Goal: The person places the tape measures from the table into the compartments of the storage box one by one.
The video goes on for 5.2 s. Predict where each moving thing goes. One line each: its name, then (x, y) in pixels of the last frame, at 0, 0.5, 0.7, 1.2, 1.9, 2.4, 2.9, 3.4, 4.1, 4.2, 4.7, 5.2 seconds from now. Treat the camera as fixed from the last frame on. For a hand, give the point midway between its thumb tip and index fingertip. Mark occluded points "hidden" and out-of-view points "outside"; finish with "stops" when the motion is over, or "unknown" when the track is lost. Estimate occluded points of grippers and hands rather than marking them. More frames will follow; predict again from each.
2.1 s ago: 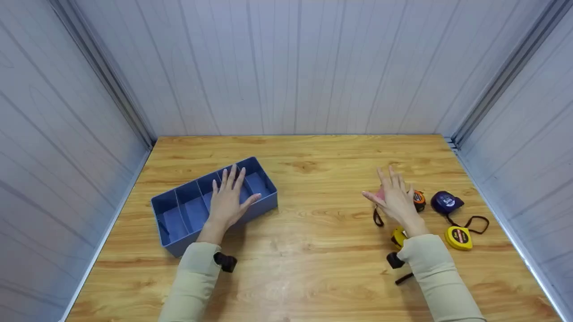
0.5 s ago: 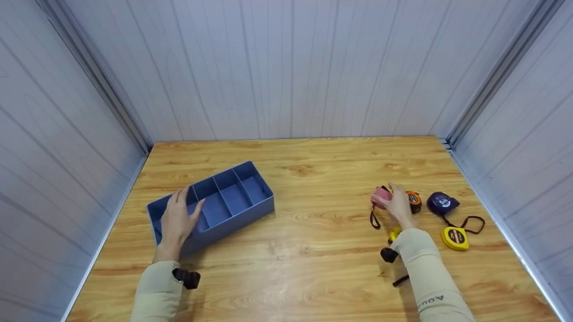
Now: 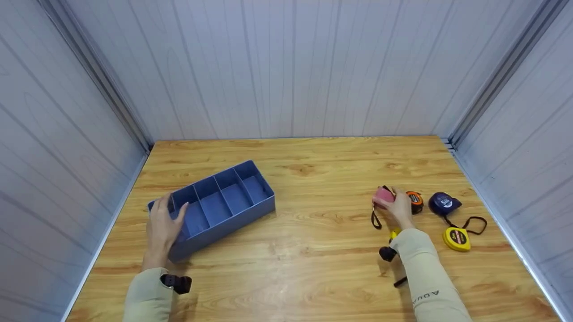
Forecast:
blue compartment storage box: (212, 210) (212, 210) (212, 210) (212, 210) (212, 210) (212, 210) (212, 210) (217, 209) (229, 207) (232, 207) (241, 206) (250, 205)
left hand: (176, 197) (162, 204) (155, 207) (149, 214) (150, 220) (150, 221) (150, 222) (155, 220) (169, 216) (171, 216) (181, 212) (190, 208)

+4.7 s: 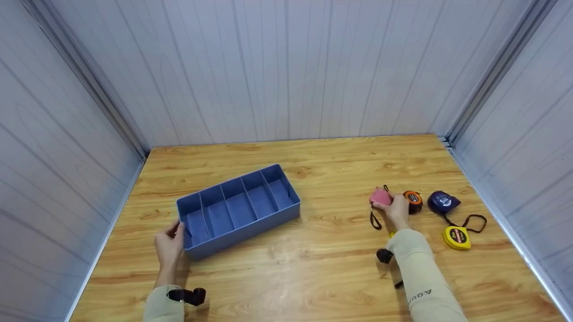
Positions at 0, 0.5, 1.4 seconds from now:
blue compartment storage box: (238, 211) (248, 210) (266, 208)
left hand: (178, 219) (187, 215) (207, 208)

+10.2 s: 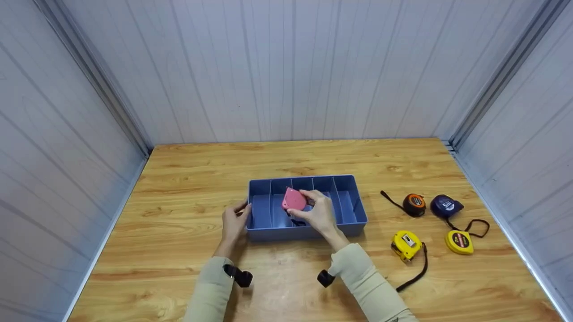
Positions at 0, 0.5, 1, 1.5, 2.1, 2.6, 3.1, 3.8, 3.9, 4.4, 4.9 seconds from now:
pink tape measure: (294, 200) (284, 199) (274, 199) (270, 199) (266, 202) (265, 203) (264, 204) (262, 206) (261, 207) (264, 214) (265, 215)
right hand: (291, 199) (281, 198) (272, 197) (266, 198) (262, 200) (260, 201) stops

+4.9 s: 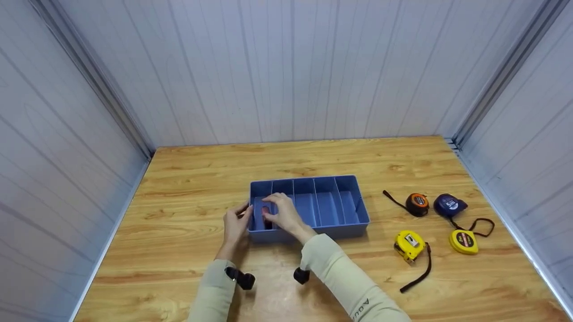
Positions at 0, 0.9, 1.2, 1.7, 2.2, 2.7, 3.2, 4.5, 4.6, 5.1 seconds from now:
right hand: (259, 205) (271, 206) (278, 208) (289, 211) (301, 216) (316, 221) (327, 227) (360, 232) (363, 232) (382, 228)

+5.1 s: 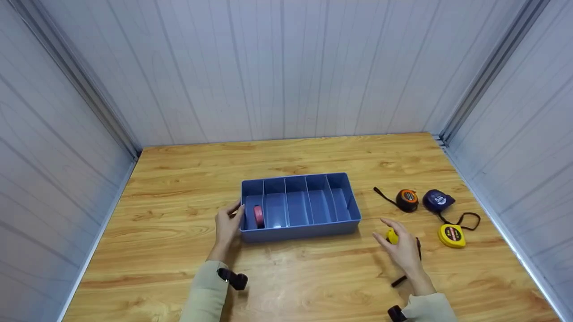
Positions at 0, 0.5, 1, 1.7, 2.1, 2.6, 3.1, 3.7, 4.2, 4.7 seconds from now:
right hand: (374, 225) (388, 224) (395, 227) (399, 232) stops

